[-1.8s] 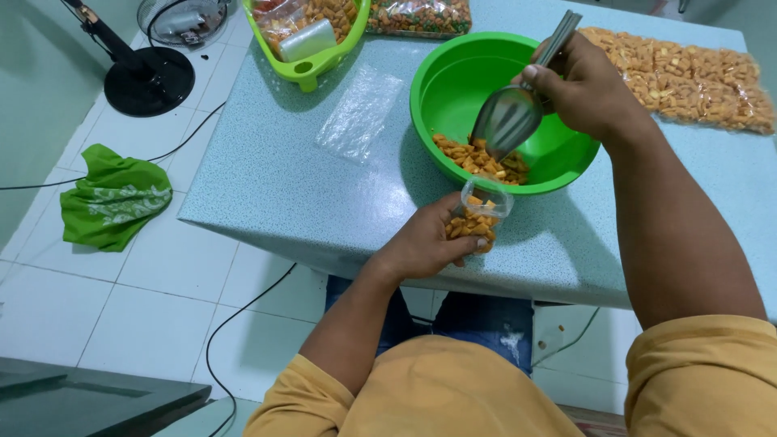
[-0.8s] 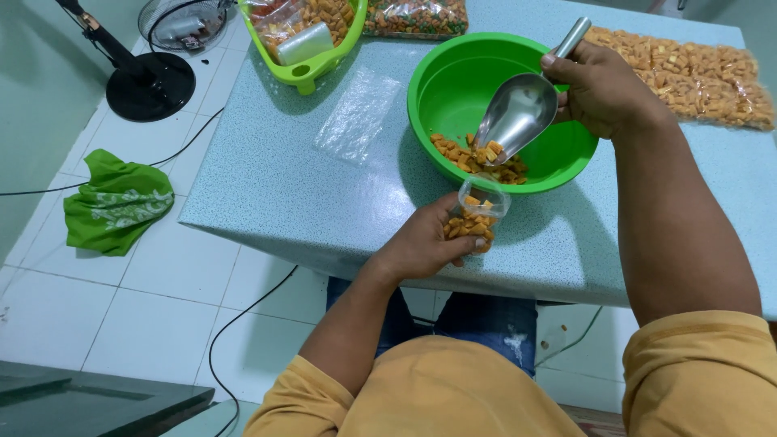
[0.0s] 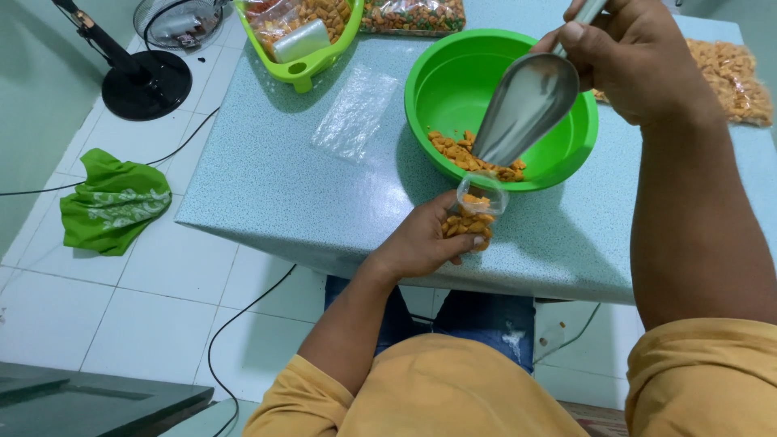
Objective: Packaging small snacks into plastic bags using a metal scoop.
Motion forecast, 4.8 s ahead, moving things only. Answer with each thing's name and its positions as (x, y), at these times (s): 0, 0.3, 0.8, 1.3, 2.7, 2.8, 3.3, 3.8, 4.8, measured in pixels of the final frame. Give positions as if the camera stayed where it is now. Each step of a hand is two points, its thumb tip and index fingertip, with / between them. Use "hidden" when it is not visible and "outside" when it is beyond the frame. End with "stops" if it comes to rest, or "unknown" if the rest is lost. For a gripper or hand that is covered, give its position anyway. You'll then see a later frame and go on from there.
metal scoop: (534, 97) (488, 87) (519, 114) (528, 102) (524, 94) (514, 102) (468, 90) (518, 111) (522, 105)
right hand: (562, 31)/(565, 25) (491, 77)/(501, 55) (526, 85)/(538, 65) (552, 50)/(556, 49) (555, 46)/(558, 48) (536, 57)/(550, 50) (473, 84)/(477, 66) (541, 63)/(548, 52) (548, 52)/(547, 69)

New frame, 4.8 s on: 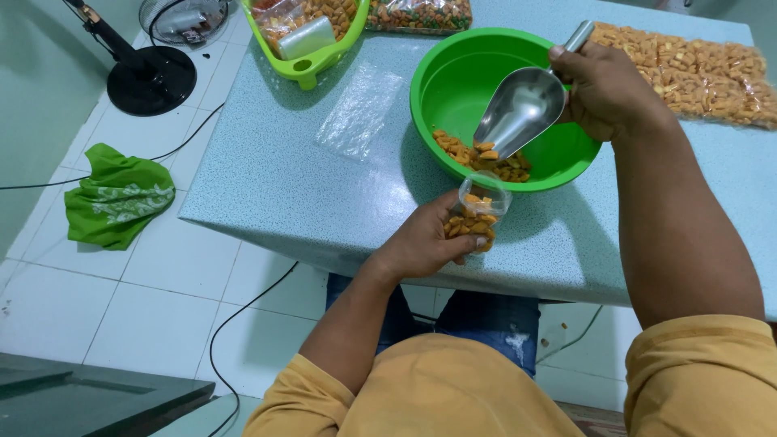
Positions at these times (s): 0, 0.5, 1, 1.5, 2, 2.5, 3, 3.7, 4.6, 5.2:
metal scoop: (527, 103) (544, 99) (495, 95) (529, 105) (518, 107) (548, 107) (534, 111) (519, 110) stops
right hand: (554, 49)/(553, 67) (583, 19)/(557, 48) (502, 78)/(516, 57) (561, 44)/(568, 52) (544, 52)/(542, 71) (588, 18)/(565, 45) (539, 62)/(570, 48) (554, 52)/(560, 63) (533, 54)/(532, 74) (531, 56)/(528, 72)

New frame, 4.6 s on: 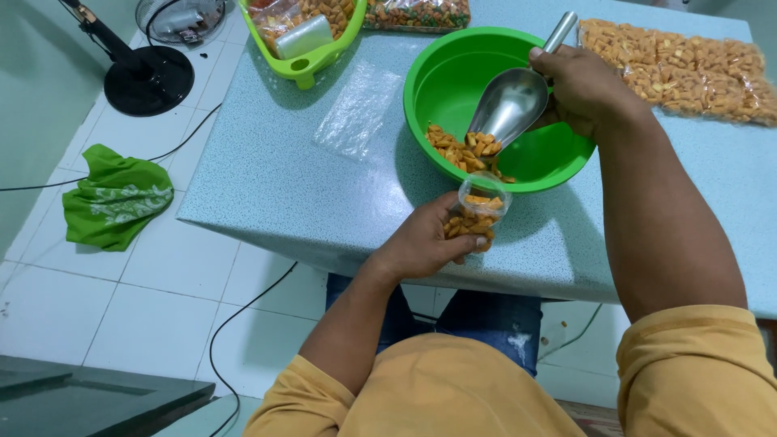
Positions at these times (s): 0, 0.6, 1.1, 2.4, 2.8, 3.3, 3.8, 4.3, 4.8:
metal scoop: (514, 101) (515, 104) (517, 103) (529, 114) (539, 103) (509, 94) (484, 117) (492, 127) (492, 127)
left hand: (480, 241)/(487, 209) (480, 241)/(488, 211) (480, 242)/(487, 211) (480, 242)/(488, 214) (479, 242)/(487, 212) (483, 244)/(488, 217) (483, 244)/(488, 219) (481, 246)/(488, 224) (479, 245)/(488, 227)
right hand: (532, 52)/(531, 72) (530, 54)/(527, 71) (533, 52)/(531, 71) (539, 52)/(536, 64) (570, 34)/(557, 40) (531, 48)/(530, 52) (493, 140)/(480, 114) (482, 133)/(478, 116) (483, 246)/(489, 210)

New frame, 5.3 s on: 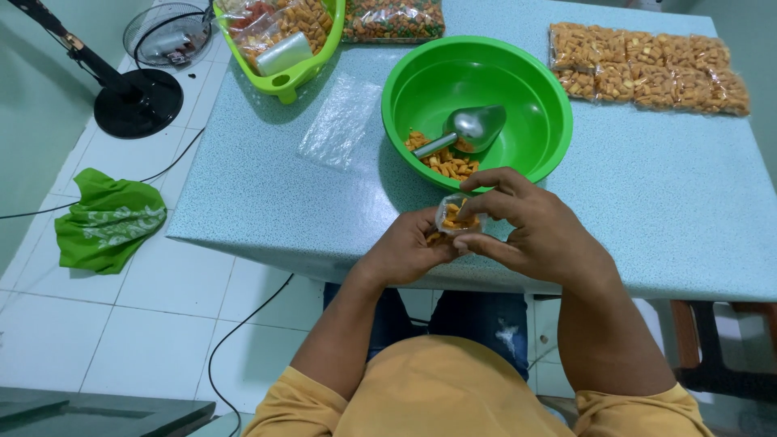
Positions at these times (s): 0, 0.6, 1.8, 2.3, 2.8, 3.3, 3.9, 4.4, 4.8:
small clear plastic bag of orange snacks: (455, 221) (450, 225) (454, 229) (447, 237) (465, 235) (468, 229) (460, 234) (470, 241) (464, 250)
left hand: (467, 247)/(475, 230) (464, 247)/(474, 224) (464, 248)/(470, 232) (470, 253)/(474, 238) (474, 255)/(477, 248) (473, 249)/(477, 234) (473, 249)/(472, 241) (475, 259)/(466, 256) (470, 267)/(461, 261)
right hand: (460, 235)/(462, 216) (465, 231)/(459, 226) (449, 248)/(456, 233) (458, 226)/(447, 224) (497, 203)/(500, 182) (543, 192)/(553, 186) (476, 237)/(474, 230) (498, 225)/(464, 208) (485, 251)/(458, 245)

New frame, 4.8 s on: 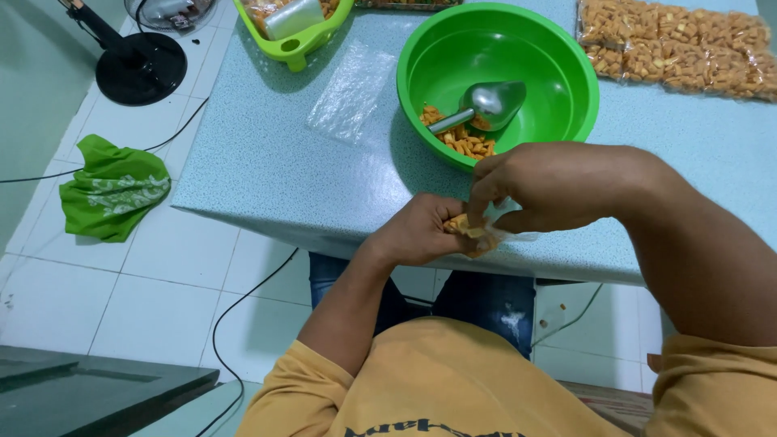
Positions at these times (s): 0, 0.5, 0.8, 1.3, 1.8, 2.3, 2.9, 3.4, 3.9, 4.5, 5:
small clear plastic bag of orange snacks: (476, 231) (481, 213) (470, 206) (482, 207) (485, 214) (486, 219) (481, 206) (490, 210) (489, 212) (488, 210) (489, 219)
left hand: (481, 248)/(472, 242) (478, 236)/(489, 216) (480, 217)/(477, 215) (483, 236)/(491, 216) (484, 240)/(492, 221) (484, 245)/(494, 226) (486, 232)/(493, 210) (485, 237)/(493, 212) (484, 238)/(491, 213) (484, 236)/(492, 212) (483, 243)/(494, 219)
right hand: (499, 233)/(471, 225) (536, 146)/(560, 151) (478, 210)/(498, 160) (510, 163)/(510, 159) (531, 192)/(518, 180) (513, 196)/(491, 193) (495, 200)/(515, 171) (596, 121)/(602, 123) (578, 144)/(579, 130) (550, 221)/(549, 198) (551, 196)/(513, 174)

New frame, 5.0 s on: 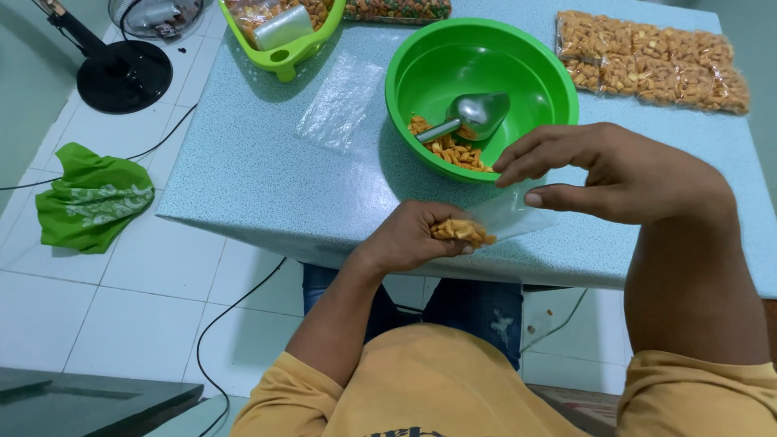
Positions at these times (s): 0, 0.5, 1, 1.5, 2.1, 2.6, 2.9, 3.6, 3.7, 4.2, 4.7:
small clear plastic bag of orange snacks: (476, 227) (475, 228) (472, 217) (468, 213) (471, 220) (470, 219) (467, 216) (468, 218) (467, 218) (468, 220) (491, 219)
left hand: (471, 250)/(481, 226) (474, 247)/(482, 228) (474, 235)/(479, 220) (473, 230)/(477, 219) (474, 240)/(482, 221) (468, 236)/(476, 223) (466, 230)/(470, 218) (466, 231)/(472, 224) (467, 230)/(471, 226) (470, 239)/(473, 230) (487, 241)/(495, 218)
right hand: (535, 205)/(498, 183) (513, 212)/(502, 205) (509, 213)/(514, 183) (496, 223)/(500, 215) (505, 197)/(501, 183) (555, 169)/(566, 167) (523, 203)/(536, 175) (560, 189)/(565, 173) (528, 203)/(544, 153) (480, 199)/(483, 176) (528, 167)/(529, 167)

